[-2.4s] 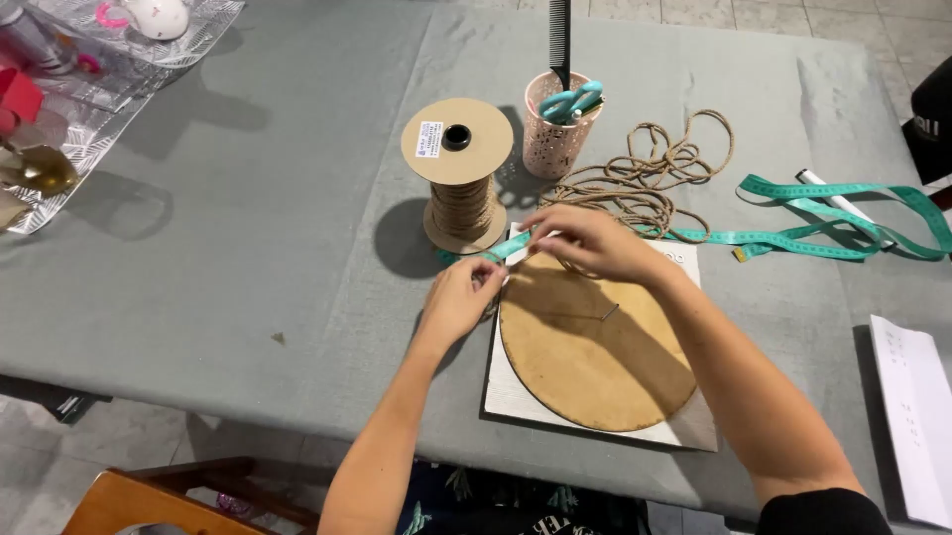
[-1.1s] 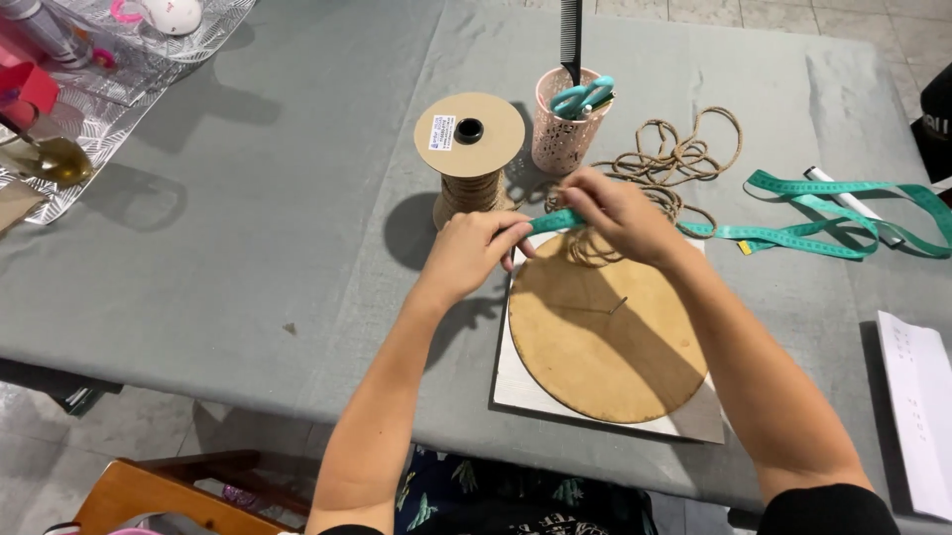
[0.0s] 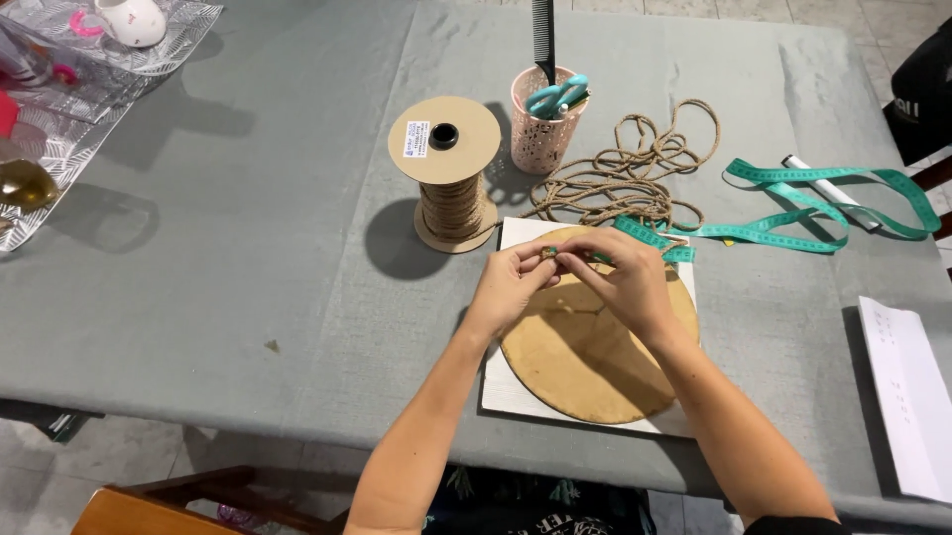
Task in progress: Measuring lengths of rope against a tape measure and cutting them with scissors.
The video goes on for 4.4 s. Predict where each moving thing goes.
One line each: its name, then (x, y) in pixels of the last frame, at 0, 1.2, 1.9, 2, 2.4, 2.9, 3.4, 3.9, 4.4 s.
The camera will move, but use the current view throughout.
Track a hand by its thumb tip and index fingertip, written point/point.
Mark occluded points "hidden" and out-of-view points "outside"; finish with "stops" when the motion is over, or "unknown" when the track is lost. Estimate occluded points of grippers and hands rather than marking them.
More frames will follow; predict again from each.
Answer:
teal tape measure: (759, 233) (672, 234) (587, 248) (581, 246) (570, 227) (508, 250) (585, 243) (496, 239) (383, 276)
tan rope: (622, 178) (629, 187) (626, 185) (625, 183) (617, 183) (617, 188) (619, 188) (605, 202) (609, 195)
left hand: (559, 261)/(565, 240) (327, 242)/(337, 238) (578, 237)/(563, 247) (576, 232)/(563, 259) (386, 229)/(377, 262) (384, 241)/(358, 221) (577, 238)/(576, 250) (303, 236)/(283, 271) (566, 252)/(573, 224)
right hand: (560, 258)/(560, 251) (699, 225)/(693, 240) (578, 240)/(579, 243) (580, 239)/(582, 243) (665, 211)/(662, 228) (626, 231)/(623, 233) (616, 234)/(620, 241) (728, 226)/(734, 248) (609, 247)/(612, 252)

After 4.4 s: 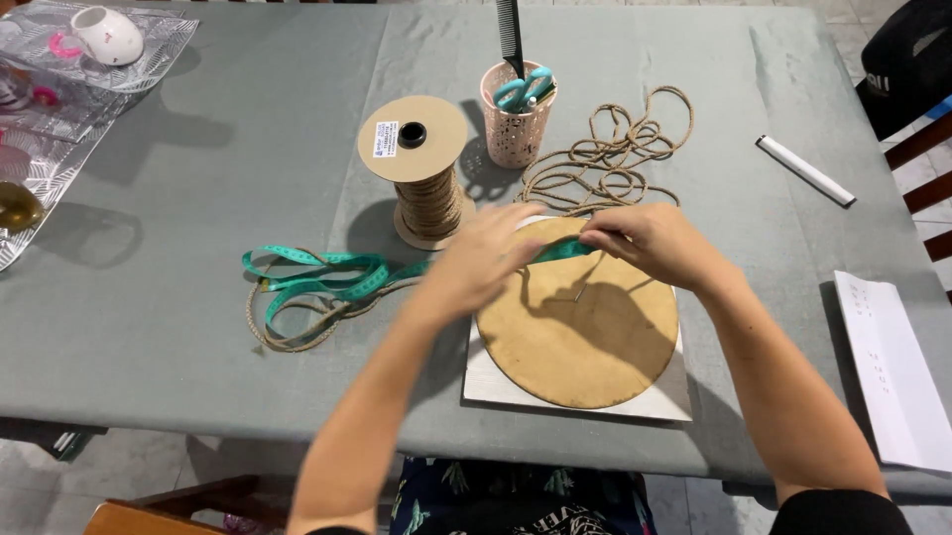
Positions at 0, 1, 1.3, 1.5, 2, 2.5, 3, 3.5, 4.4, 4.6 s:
teal tape measure: (364, 278) (364, 276) (391, 268) (391, 268) (388, 272) (386, 271) (403, 265) (383, 275) (384, 276) (513, 234)
left hand: (540, 244)/(547, 216) (514, 233)/(513, 203) (596, 235)/(577, 243) (587, 236)/(580, 240) (587, 229)/(580, 234) (571, 220)/(570, 223) (561, 206)/(561, 218) (565, 213)/(570, 214) (566, 218)/(568, 220) (520, 207)/(520, 210)
right hand: (586, 237)/(590, 242) (597, 230)/(607, 245) (595, 231)/(610, 244) (590, 231)/(598, 249) (589, 240)/(586, 251) (601, 234)/(618, 231) (661, 200)/(655, 211) (583, 237)/(588, 217) (577, 222)/(560, 218) (602, 220)/(607, 246)

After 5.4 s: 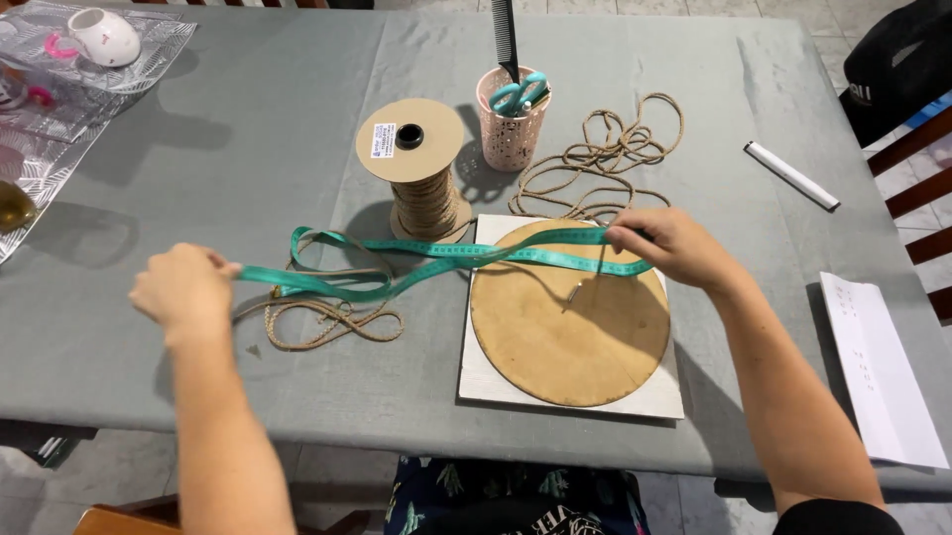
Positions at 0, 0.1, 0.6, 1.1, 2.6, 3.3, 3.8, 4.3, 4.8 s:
teal tape measure: (446, 259) (440, 255) (434, 257) (434, 241) (400, 230) (366, 295) (446, 263) (366, 296) (365, 299)
tan rope: (491, 265) (492, 261) (355, 302) (345, 297) (347, 300) (315, 302) (298, 306) (314, 304) (313, 305)
left hand: (234, 268)/(222, 268) (291, 252)/(257, 230) (579, 232)/(562, 256) (273, 224)/(270, 231) (321, 226)/(312, 241) (565, 231)/(555, 253) (460, 235)/(443, 246) (579, 257)/(554, 256) (558, 244)/(537, 259)
right hand: (610, 234)/(616, 254) (597, 239)/(602, 253) (580, 238)/(582, 254) (677, 200)/(687, 227) (668, 198)/(671, 224) (573, 232)/(580, 251) (599, 242)/(592, 249) (566, 261)/(557, 264) (577, 266)/(572, 243)

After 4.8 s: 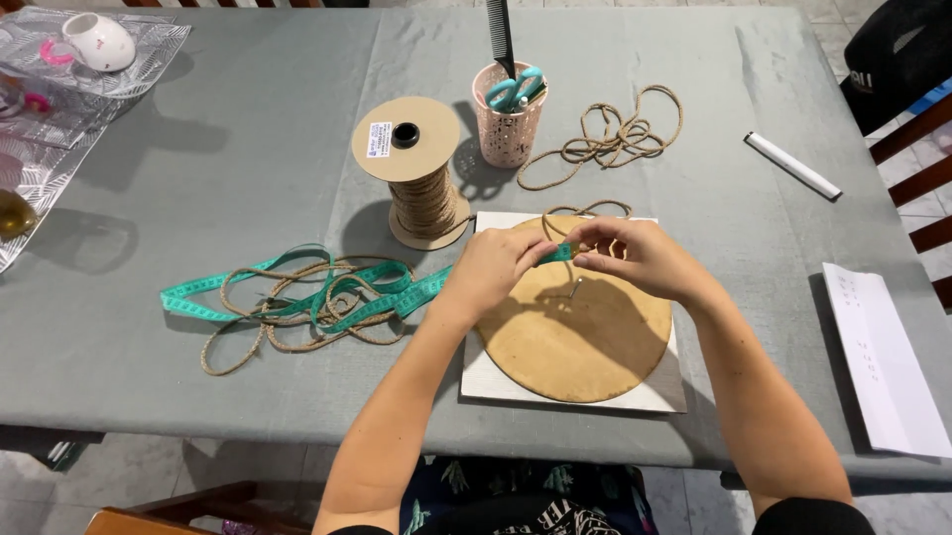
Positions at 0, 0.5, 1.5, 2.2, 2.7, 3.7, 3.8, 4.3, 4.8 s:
teal tape measure: (364, 302) (366, 301) (383, 301) (417, 315) (416, 318) (472, 241) (470, 241) (448, 205) (449, 221)
tan rope: (312, 309) (314, 310) (316, 308) (321, 311) (319, 311) (354, 304) (352, 301) (344, 302) (353, 302)
left hand: (557, 242)/(537, 258) (574, 248)/(576, 245) (555, 222)/(553, 214) (549, 233)/(553, 224) (560, 245)/(569, 234) (345, 223)/(344, 224) (305, 229)/(305, 229) (287, 238)/(289, 240) (336, 248)/(339, 252)
right hand: (577, 264)/(571, 241) (573, 260)/(581, 234) (584, 244)/(593, 240) (590, 213)/(592, 197) (568, 212)/(572, 207) (682, 183)/(686, 211) (670, 197)/(675, 217) (623, 110)/(624, 135) (587, 85)/(584, 110)

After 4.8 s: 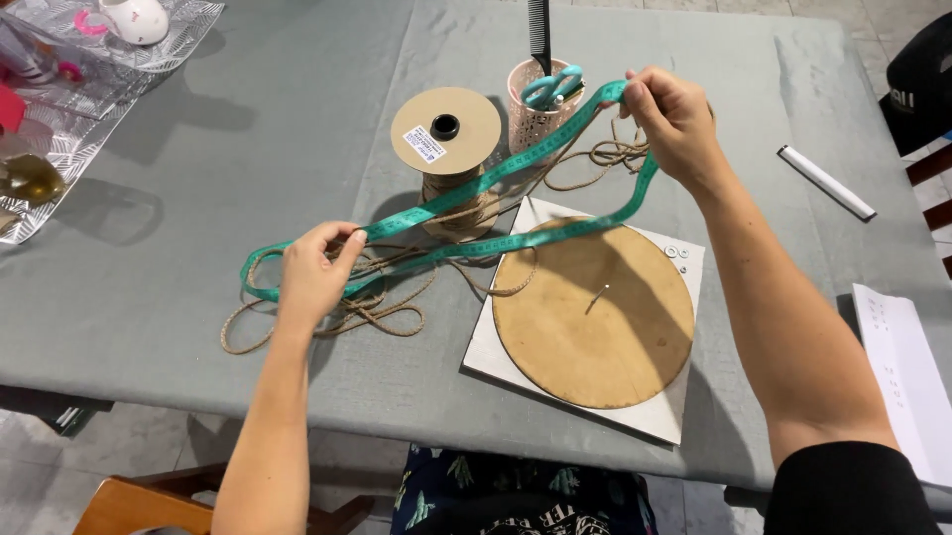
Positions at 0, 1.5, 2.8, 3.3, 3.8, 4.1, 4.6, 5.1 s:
teal tape measure: (476, 215) (445, 229) (461, 248) (473, 245) (530, 242) (541, 218) (525, 241) (526, 241)
left hand: (360, 235)/(363, 239) (360, 247)/(367, 243) (497, 340)/(501, 342) (497, 346)/(501, 348) (468, 328)/(478, 321) (347, 269)/(353, 271) (330, 245)/(332, 255) (336, 247)/(339, 258)
right hand: (628, 86)/(621, 112) (581, 1)/(568, 37) (539, 199)/(549, 213) (568, 116)/(561, 146) (741, 73)/(737, 103) (800, 134)/(791, 162) (747, 201)/(749, 225) (755, 207)/(756, 233)

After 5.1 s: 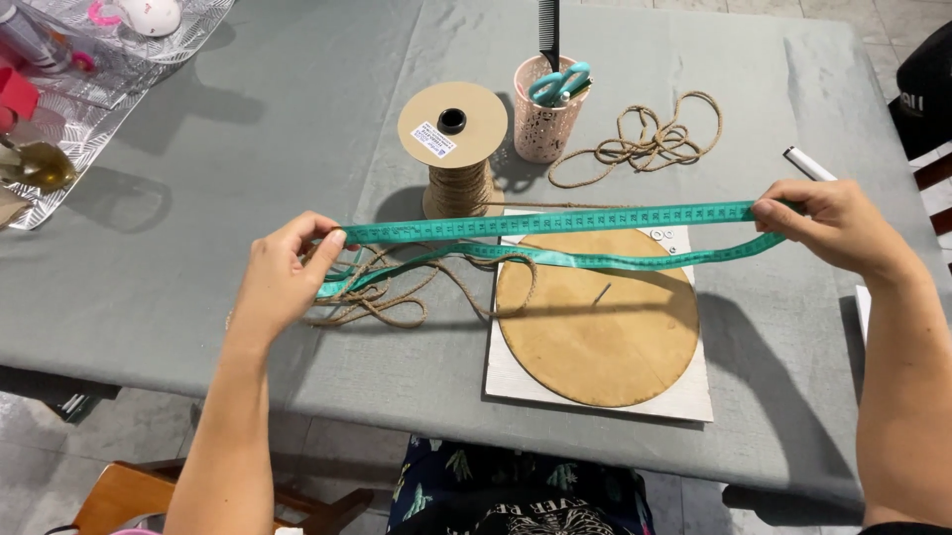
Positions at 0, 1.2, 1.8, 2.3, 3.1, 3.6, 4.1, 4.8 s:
teal tape measure: (528, 235) (456, 234) (453, 249) (444, 256) (397, 284) (404, 284) (461, 264) (434, 279)
tan rope: (387, 290) (345, 294) (341, 297) (341, 298) (332, 284) (335, 279) (323, 280) (316, 283)
cardboard spool of rope: (457, 156) (476, 191) (479, 189) (478, 191) (467, 184) (467, 184) (473, 179) (516, 172)
left hand: (339, 237)/(342, 248) (135, 242)/(145, 253) (98, 235)/(92, 236) (134, 255)/(128, 253) (522, 259)/(534, 236) (565, 259)/(562, 272) (488, 236)/(482, 258) (444, 248)/(436, 251)
right hand: (758, 206)/(758, 232) (770, 210)/(772, 237) (734, 228)/(735, 250) (717, 225)/(714, 245) (567, 250)/(569, 266) (569, 253)/(572, 269) (610, 217)/(613, 235) (553, 205)/(553, 208)

